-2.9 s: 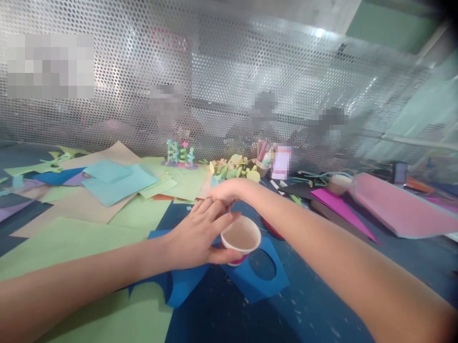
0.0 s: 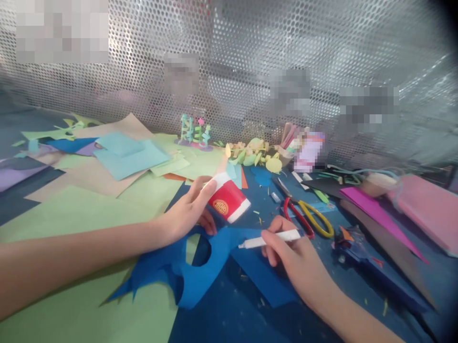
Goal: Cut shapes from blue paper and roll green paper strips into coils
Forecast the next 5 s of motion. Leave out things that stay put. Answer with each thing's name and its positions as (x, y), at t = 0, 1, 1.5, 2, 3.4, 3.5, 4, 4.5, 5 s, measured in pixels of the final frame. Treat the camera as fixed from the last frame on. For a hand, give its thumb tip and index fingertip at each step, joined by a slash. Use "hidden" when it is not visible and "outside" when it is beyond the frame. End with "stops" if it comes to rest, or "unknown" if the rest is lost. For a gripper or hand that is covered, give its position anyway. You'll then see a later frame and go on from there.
red and white paper cup: (228, 198) (229, 198) (229, 199) (230, 199) (268, 186) (284, 188) (311, 167) (309, 169) (322, 172)
white marker pen: (270, 239) (268, 234) (268, 241) (278, 239) (309, 197) (306, 191) (327, 169) (326, 171) (286, 188)
blue paper sheet with round holes: (215, 257) (215, 257) (215, 257) (215, 257) (215, 257) (215, 257) (225, 260) (203, 243) (198, 240)
small translucent marker cap: (276, 197) (276, 197) (276, 197) (276, 197) (276, 197) (276, 197) (276, 197) (276, 197) (263, 198)
left hand: (218, 184)/(219, 184) (218, 185)/(219, 187) (219, 186)/(220, 189) (218, 186)/(218, 185) (263, 198)/(250, 198) (280, 205)/(264, 195) (248, 273)/(254, 212) (226, 253)/(238, 208) (250, 205)/(248, 197)
right hand: (261, 228)/(273, 244) (261, 225)/(271, 239) (260, 229)/(272, 245) (270, 226)/(281, 243) (269, 222)/(298, 200) (270, 210)/(299, 189) (303, 170)/(329, 164) (299, 174)/(326, 167) (281, 195)/(285, 190)

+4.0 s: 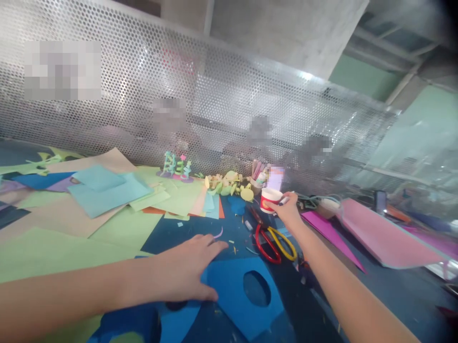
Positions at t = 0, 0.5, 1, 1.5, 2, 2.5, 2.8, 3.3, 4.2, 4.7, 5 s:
white marker pen: (283, 201) (282, 203) (253, 219) (243, 226) (244, 229) (243, 224) (242, 225) (229, 238) (286, 223) stops
blue paper sheet with round holes: (200, 295) (180, 279) (175, 276) (175, 276) (175, 276) (175, 276) (175, 276) (175, 276) (174, 280) (171, 273) (177, 248)
small translucent marker cap: (248, 225) (248, 225) (238, 227) (226, 229) (217, 214) (221, 219) (221, 221) (203, 237) hidden hidden hidden
left hand: (218, 303)/(226, 243) (200, 285)/(213, 240) (221, 237)/(221, 230) (224, 234)/(229, 225) (214, 214)/(214, 209) (215, 220)/(215, 215) (217, 219)/(216, 217) (208, 179)/(220, 209) (190, 283)/(200, 243) (191, 259)/(205, 245) (195, 219)/(205, 215)
right hand: (267, 202)/(285, 197) (264, 205)/(283, 199) (250, 226)/(252, 221) (229, 232)/(242, 226) (245, 222)/(242, 231) (243, 214)/(244, 226) (242, 216)/(243, 228) (234, 224)/(235, 236) (289, 227)/(285, 219) (266, 239)/(275, 239) (264, 237)/(276, 248)

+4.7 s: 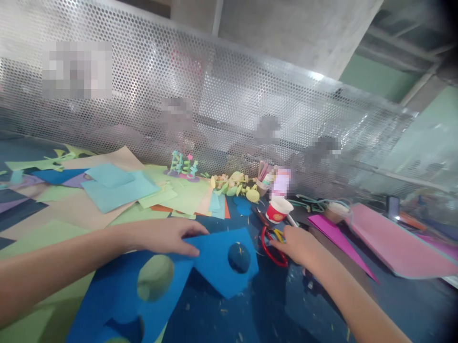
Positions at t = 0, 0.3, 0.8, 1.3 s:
blue paper sheet with round holes: (180, 269) (186, 245) (189, 220) (196, 229)
red and yellow scissors: (273, 240) (276, 240) (267, 223) hidden
left hand: (200, 256)/(214, 243) (204, 217)/(213, 214) (197, 192)/(201, 188) (201, 195)/(208, 192)
right hand: (273, 240)/(282, 241) (271, 238)/(283, 249) (269, 218)/(256, 225) (230, 240)/(232, 269)

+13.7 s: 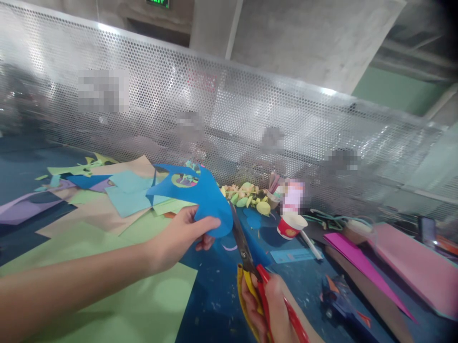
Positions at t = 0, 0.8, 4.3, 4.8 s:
blue paper sheet with round holes: (200, 195) (209, 191) (220, 199) (225, 201)
left hand: (222, 219)/(207, 231) (217, 213)/(214, 226) (221, 225)/(212, 240) (218, 223)/(211, 238)

